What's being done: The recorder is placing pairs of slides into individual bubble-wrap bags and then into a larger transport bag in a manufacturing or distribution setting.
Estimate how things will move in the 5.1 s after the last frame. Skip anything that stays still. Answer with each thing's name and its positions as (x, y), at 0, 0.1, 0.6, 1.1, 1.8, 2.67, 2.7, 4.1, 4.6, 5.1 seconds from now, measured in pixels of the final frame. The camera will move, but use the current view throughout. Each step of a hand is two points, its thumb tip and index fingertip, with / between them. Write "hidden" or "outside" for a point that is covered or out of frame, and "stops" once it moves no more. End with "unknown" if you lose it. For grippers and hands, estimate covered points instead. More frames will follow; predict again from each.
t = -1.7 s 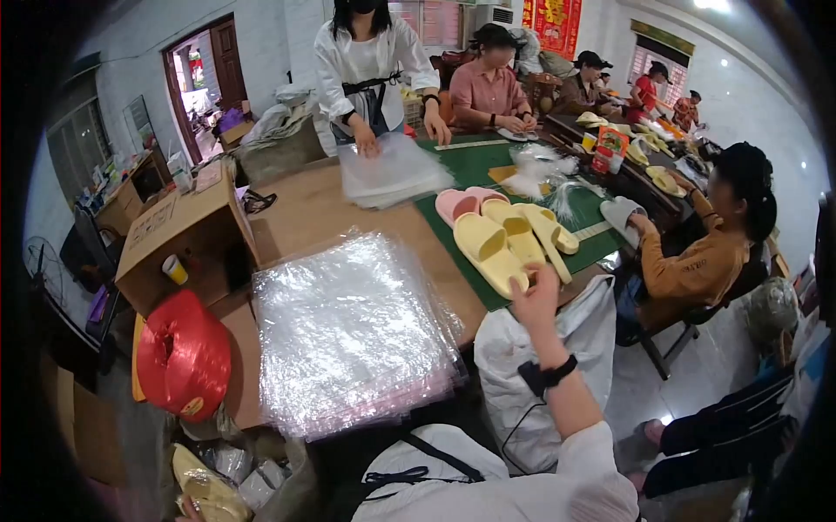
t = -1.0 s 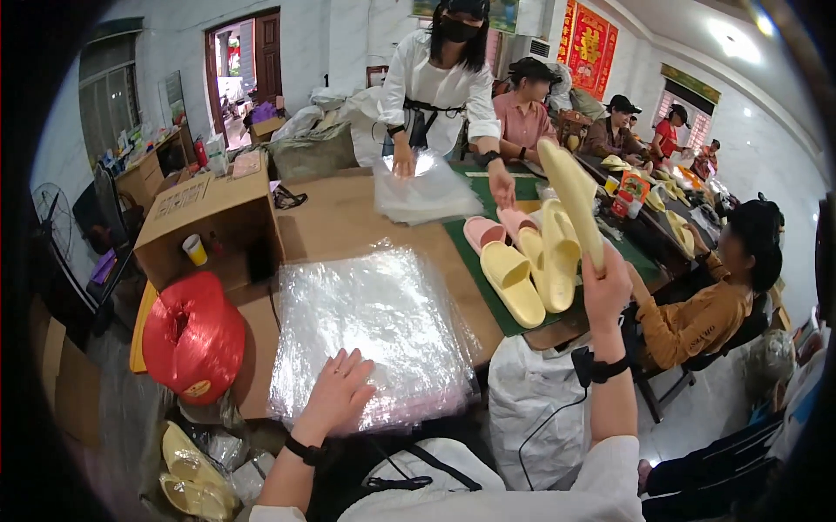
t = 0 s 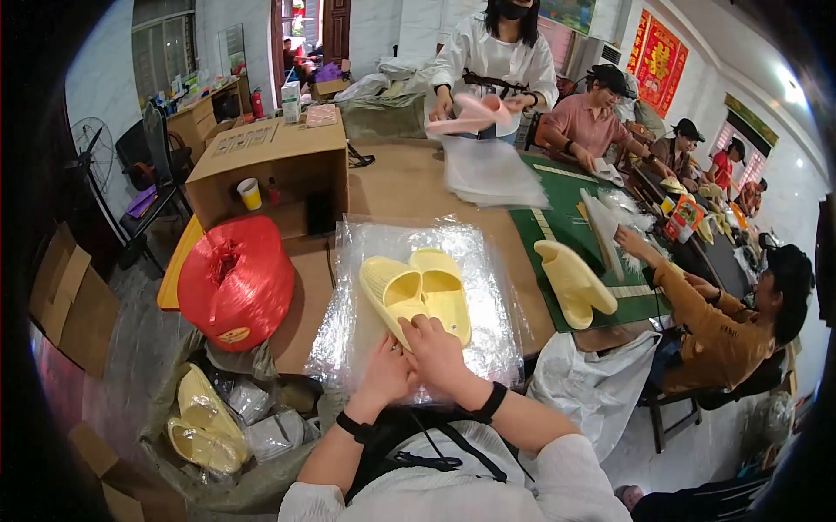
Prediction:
yellow slide: (443, 294) (443, 294) (437, 286) (554, 299) (502, 378) (453, 284) (451, 281) (449, 308) stops
yellow slide: (396, 298) (391, 299) (395, 305) (539, 309) (473, 415) (400, 288) (400, 284) (402, 306) stops
left hand: (419, 373)/(421, 347) (418, 373)/(420, 347) (430, 371)/(422, 345) (424, 383)/(423, 343) (428, 343)/(431, 337) (447, 369)/(460, 359) (441, 368)/(454, 359) (362, 344)/(364, 354) (372, 350)/(365, 336) (404, 364)/(390, 325)
right hand: (402, 354)/(401, 320) (395, 354)/(397, 320) (404, 293)/(421, 291) (551, 305)/(541, 302) (499, 408)/(496, 399) (418, 292)/(430, 294) (417, 286)/(429, 288) (505, 345)/(506, 339) (418, 389)/(415, 352) (466, 359)/(475, 332)

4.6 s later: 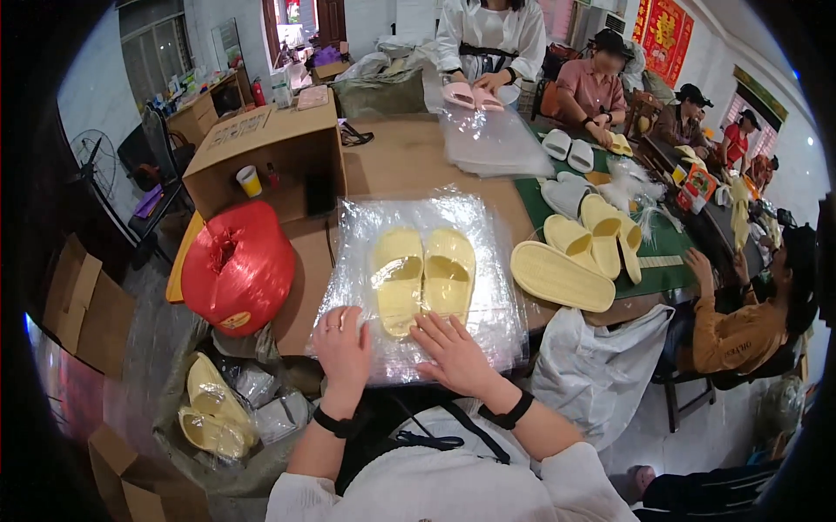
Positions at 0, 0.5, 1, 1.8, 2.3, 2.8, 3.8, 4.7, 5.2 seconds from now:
yellow slide: (448, 278) (448, 278) (447, 284) (334, 301) (285, 431) (310, 399) (284, 397) stops
yellow slide: (398, 279) (398, 279) (401, 282) (254, 318) (248, 410) (295, 380) (278, 379) stops
clear plastic bag: (421, 284) (420, 284) (418, 287) (295, 301) (257, 415) (301, 391) (279, 388) stops
yellow slide: (562, 277) (562, 277) (562, 277) (562, 277) (562, 277) (562, 277) (556, 242) (443, 265) (436, 261)
yellow slide: (570, 240) (570, 240) (570, 240) (570, 240) (570, 240) (570, 240) (570, 240) (570, 240) (393, 280)
left hand: (371, 328)/(363, 314) (405, 341)/(389, 301) (402, 320)/(375, 297) (285, 391)/(279, 365) (242, 446)/(233, 417) (282, 383)/(277, 383) (442, 392)/(437, 338) (436, 367)/(433, 328) (435, 369)/(433, 331)
right hand: (420, 366)/(415, 328) (468, 334)/(477, 306) (452, 322)/(460, 308) (391, 394)/(382, 359) (344, 447)/(338, 444) (345, 453)/(337, 453) (567, 289)/(583, 247) (459, 256)/(457, 257) (401, 265)/(418, 269)

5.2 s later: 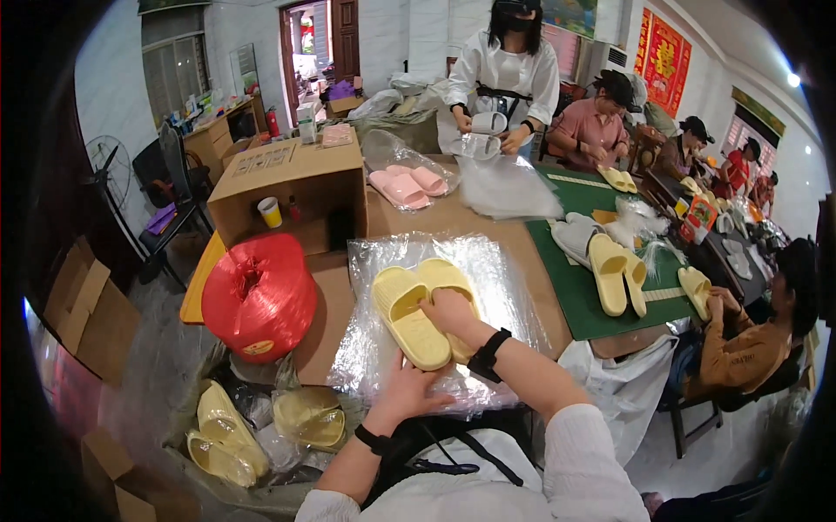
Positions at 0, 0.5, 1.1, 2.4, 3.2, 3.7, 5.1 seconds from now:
yellow slide: (451, 300) (577, 331) (549, 353) (452, 301) (463, 307) stops
yellow slide: (410, 317) (559, 348) (516, 390) (403, 303) (414, 312) stops
clear plastic bag: (434, 320) (434, 320) (424, 322) (431, 319) (441, 326) (437, 330) (451, 319)
left hand: (450, 401)/(448, 366) (459, 401)/(454, 352) (436, 373)/(435, 361) (438, 367)/(454, 354) (406, 380)/(419, 356) (373, 395)/(393, 387) (414, 377)/(411, 344)
right hand: (418, 304)/(433, 307) (567, 342)/(556, 339) (541, 385)/(542, 373) (425, 298)/(434, 310) (426, 318)/(439, 305) (536, 379)/(529, 367) (438, 383)/(435, 353)

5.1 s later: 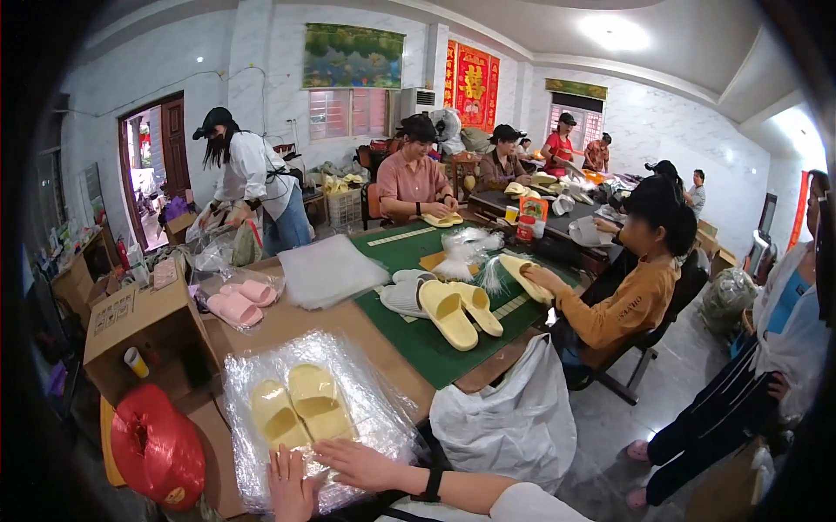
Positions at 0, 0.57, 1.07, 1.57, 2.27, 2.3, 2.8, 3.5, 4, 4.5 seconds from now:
yellow slide: (320, 405) (320, 405) (318, 416) (319, 392) (262, 464) (256, 480) outside outside outside outside
yellow slide: (278, 418) (278, 418) (282, 439) (286, 416) (204, 489) (196, 498) hidden hidden outside outside
clear plastic bag: (313, 418) (305, 420) (299, 427) (294, 404) (226, 469) (222, 483) outside outside outside outside
yellow slide: (525, 277) (525, 277) (525, 277) (525, 277) (525, 277) (525, 277) (525, 277) (525, 277) (469, 307) (463, 292)
yellow slide: hidden hidden hidden hidden hidden hidden hidden hidden (494, 314) (443, 330)
left hand: (312, 478)/(293, 451) (288, 469)/(251, 457) (292, 464)/(278, 453) (290, 457)/(281, 447) outside/(240, 511) outside unknown
right hand: (338, 475)/(319, 450) (349, 439)/(360, 413) (358, 436)/(359, 418) (364, 429)/(361, 405) (316, 504)/(292, 463) (314, 518)/(283, 479) (336, 495)/(325, 487) (380, 458)/(379, 455) (467, 340)/(482, 320) (472, 321)/(486, 301)

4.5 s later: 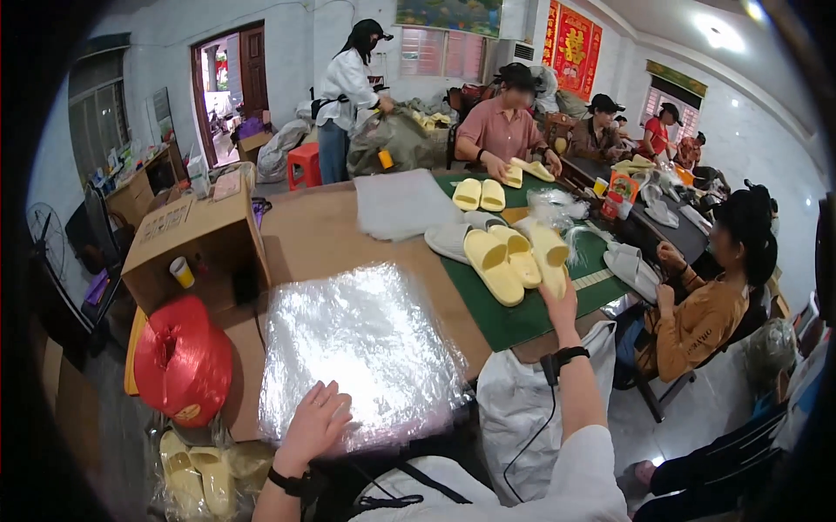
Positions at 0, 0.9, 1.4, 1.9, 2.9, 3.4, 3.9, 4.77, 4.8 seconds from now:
yellow slide: (547, 256) (362, 341) (362, 341) (357, 332) (521, 373) (515, 378) (508, 384) (444, 414) (441, 414)
yellow slide: (522, 292) (340, 299) (323, 365) (335, 365) (499, 395) (493, 395) (486, 400) (419, 464) (419, 464)
left hand: (351, 416)/(349, 397) (360, 418)/(354, 396) (356, 419)/(353, 400) (364, 422)/(354, 395) (384, 426)/(380, 404) (382, 437)/(380, 416) (375, 426)/(372, 414) (393, 423)/(391, 393) (402, 432)/(396, 394)
right hand: (548, 289)/(567, 272) (373, 346)/(388, 313) (342, 402)/(358, 365) (347, 339)/(358, 336) (518, 380)/(511, 361) (507, 381)/(506, 362) (501, 390)/(500, 373) (439, 440)/(451, 434) (436, 440)/(447, 433)

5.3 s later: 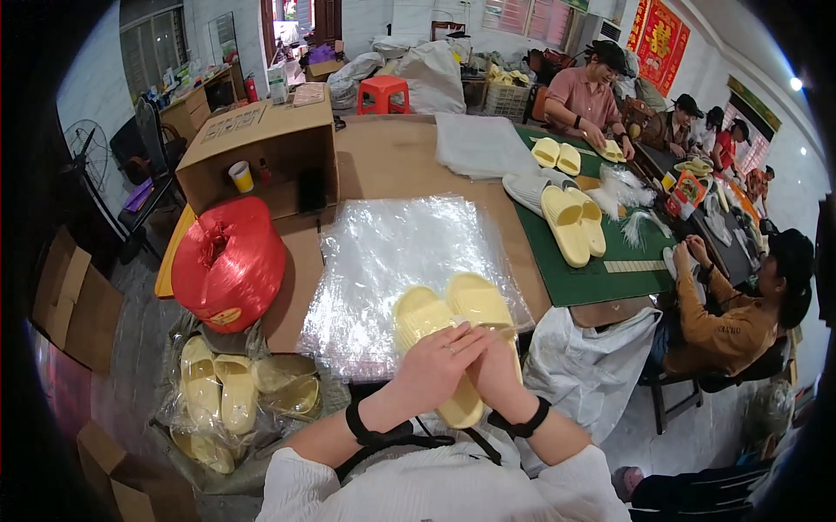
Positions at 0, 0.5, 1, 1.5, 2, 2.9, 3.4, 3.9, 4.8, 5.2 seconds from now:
yellow slide: (485, 317) (454, 254) (442, 268) (442, 268) (442, 268) (442, 268) (442, 268) (442, 268) (400, 294) (381, 279)
yellow slide: (435, 350) (402, 259) (393, 269) (393, 269) (393, 269) (393, 269) (393, 269) (393, 269) (354, 317) (331, 302)
clear plastic bag: (411, 287) (418, 286) (415, 293) (419, 291) (417, 288) (415, 280) (413, 283) (412, 283) (396, 310) (382, 292)
left hand: (466, 361)/(486, 338) (455, 372)/(480, 364) (346, 344)/(342, 348) (361, 362)/(364, 364) (343, 352)/(350, 353) (402, 363)/(400, 325) (393, 362)/(400, 333) (395, 335)/(400, 323) (349, 349)/(353, 342) (355, 340)/(361, 321)
right hand: (471, 355)/(475, 350) (416, 263)/(428, 248) (498, 430)/(491, 424) (511, 346)/(510, 348) (511, 343)/(508, 345) (424, 364)/(420, 325) (477, 355)/(485, 328) (453, 329)/(428, 339) (440, 346)/(433, 338) (427, 360)/(417, 348)

